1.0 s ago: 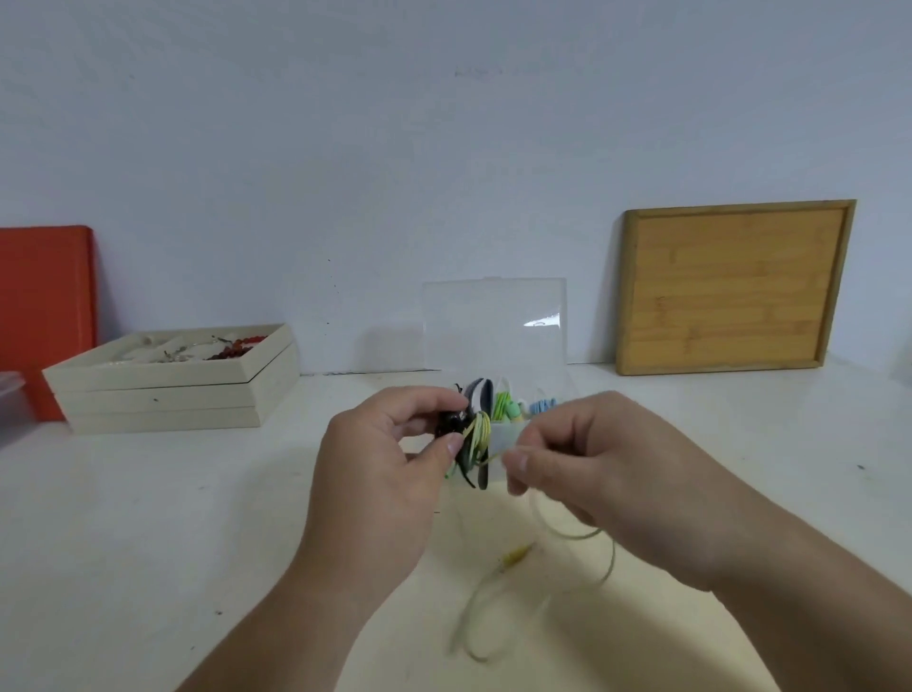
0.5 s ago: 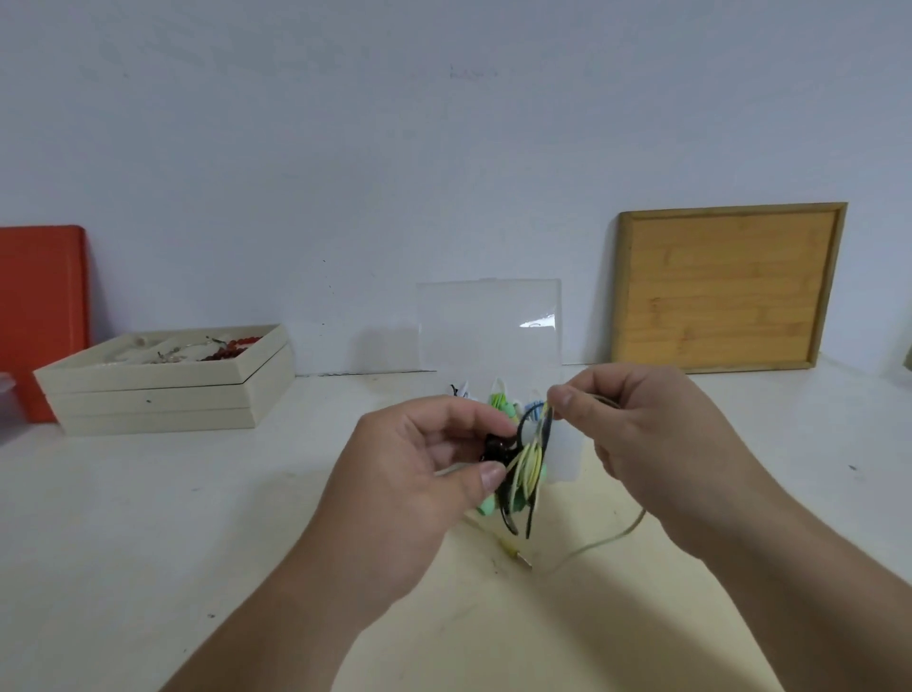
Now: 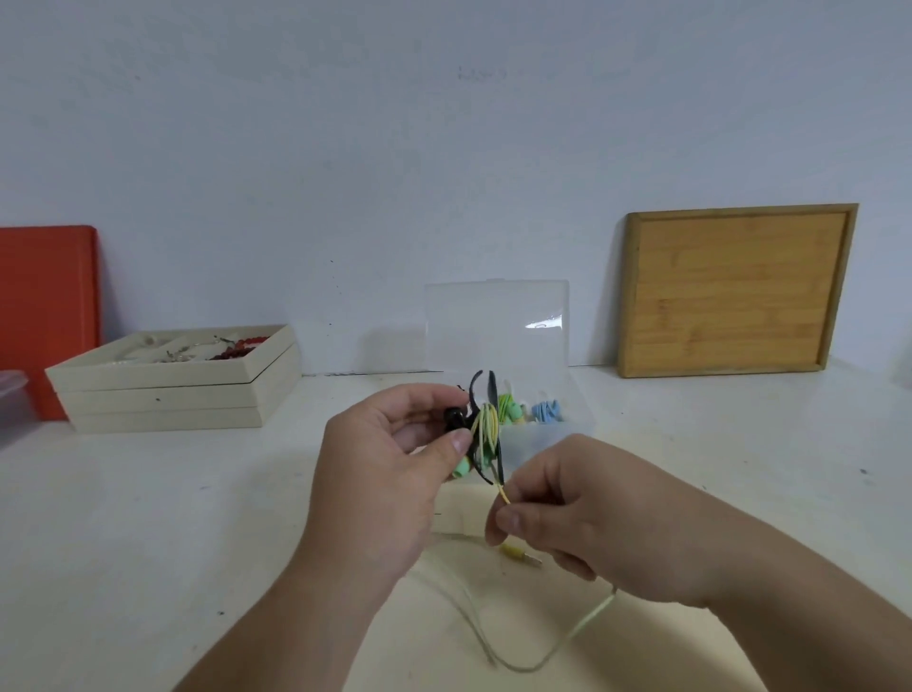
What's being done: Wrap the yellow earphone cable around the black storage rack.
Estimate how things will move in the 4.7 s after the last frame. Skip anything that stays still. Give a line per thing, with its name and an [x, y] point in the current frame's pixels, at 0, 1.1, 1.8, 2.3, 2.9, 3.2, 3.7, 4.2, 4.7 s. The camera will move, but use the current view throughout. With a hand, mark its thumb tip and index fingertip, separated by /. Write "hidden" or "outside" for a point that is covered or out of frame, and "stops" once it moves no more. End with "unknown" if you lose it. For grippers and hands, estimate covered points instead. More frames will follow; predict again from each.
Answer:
black rack with yellow earphones: [482, 429] [484, 426] [500, 478] [533, 485] [474, 425] [487, 455] [523, 467] [476, 438] [495, 473]
left hand: [466, 436]/[470, 403] [462, 435]/[451, 397] [480, 476]/[507, 419] [520, 494]/[525, 424] [456, 430]/[436, 396] [469, 458]/[483, 412] [505, 475]/[496, 408] [464, 436]/[448, 398] [473, 474]/[497, 414]
right hand: [492, 512]/[498, 551] [497, 466]/[500, 526] [536, 419]/[543, 465] [549, 397]/[566, 451] [477, 490]/[492, 542] [513, 456]/[524, 496] [536, 411]/[547, 461] [485, 507]/[480, 549] [519, 435]/[525, 463]

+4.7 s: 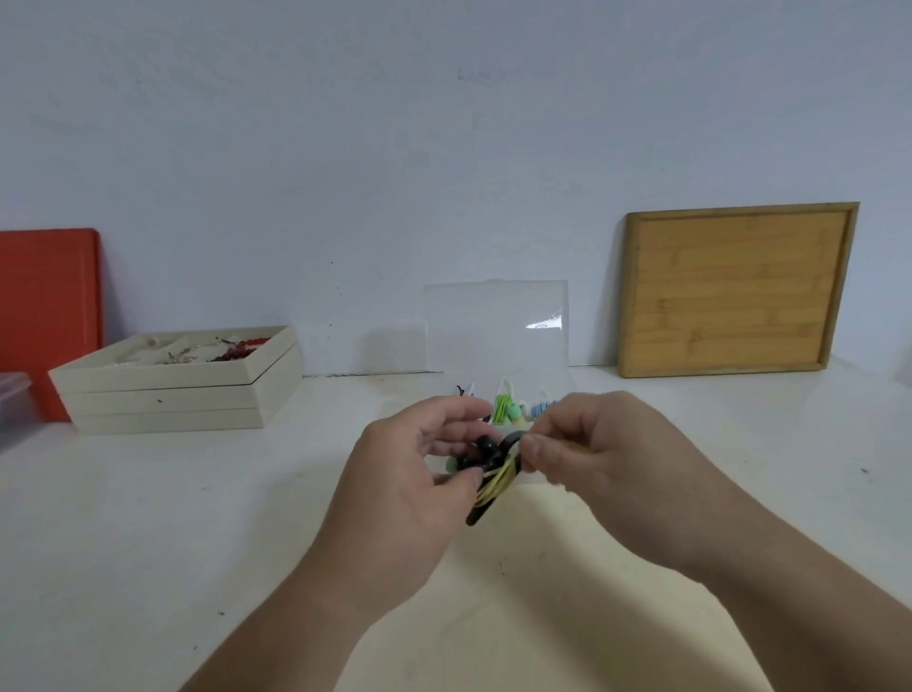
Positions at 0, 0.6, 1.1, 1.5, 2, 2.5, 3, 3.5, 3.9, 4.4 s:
black rack with yellow earphones: [493, 474] [497, 427] [492, 441] [505, 500] [487, 480] [478, 455] [476, 452] [494, 431] [500, 432] [497, 468]
left hand: [471, 475]/[495, 414] [507, 447]/[494, 412] [516, 486]/[483, 406] [518, 538]/[514, 459] [528, 502]/[523, 447] [542, 459]/[496, 431] [541, 459]/[476, 415] [503, 439]/[483, 428] [484, 435]/[486, 386] [486, 453]/[511, 432]
right hand: [517, 436]/[522, 463] [537, 408]/[528, 430] [544, 420]/[557, 456] [529, 444]/[554, 487] [516, 450]/[487, 474] [503, 444]/[511, 456] [508, 443]/[515, 455] [505, 429]/[508, 433] [513, 433]/[502, 406] [502, 454]/[502, 456]

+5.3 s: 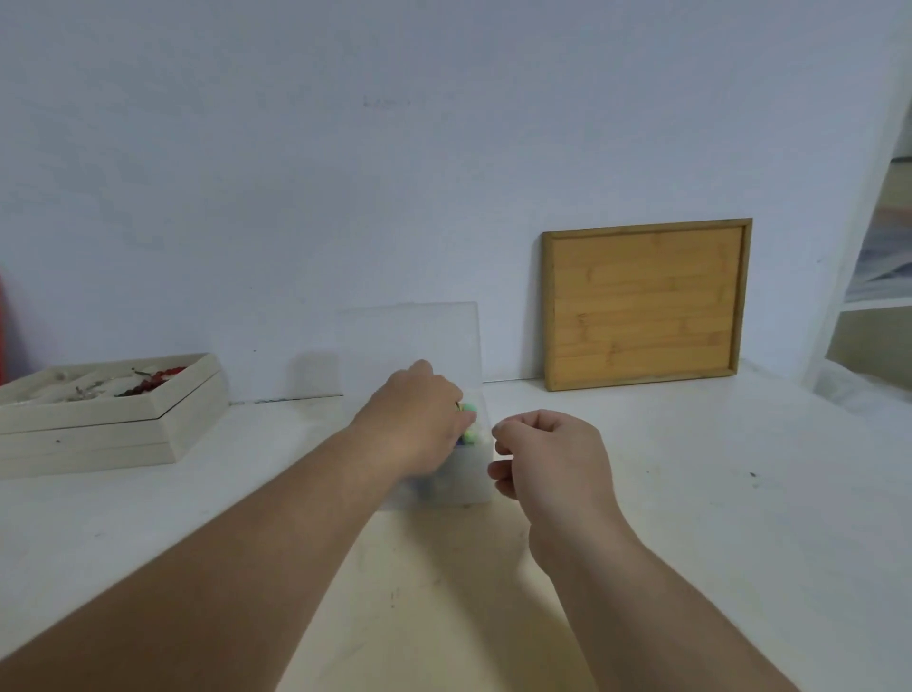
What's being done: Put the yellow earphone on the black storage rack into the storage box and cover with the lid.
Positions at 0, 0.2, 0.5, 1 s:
black rack with yellow earphones: [466, 425] [463, 431] [456, 435] [442, 429]
left hand: [470, 410]/[447, 426] [462, 413]/[457, 441] [450, 415]/[469, 417] [362, 359]/[368, 331]
right hand: [504, 440]/[493, 445] [504, 440]/[494, 446] [486, 442]/[478, 406] [467, 478]/[441, 430]

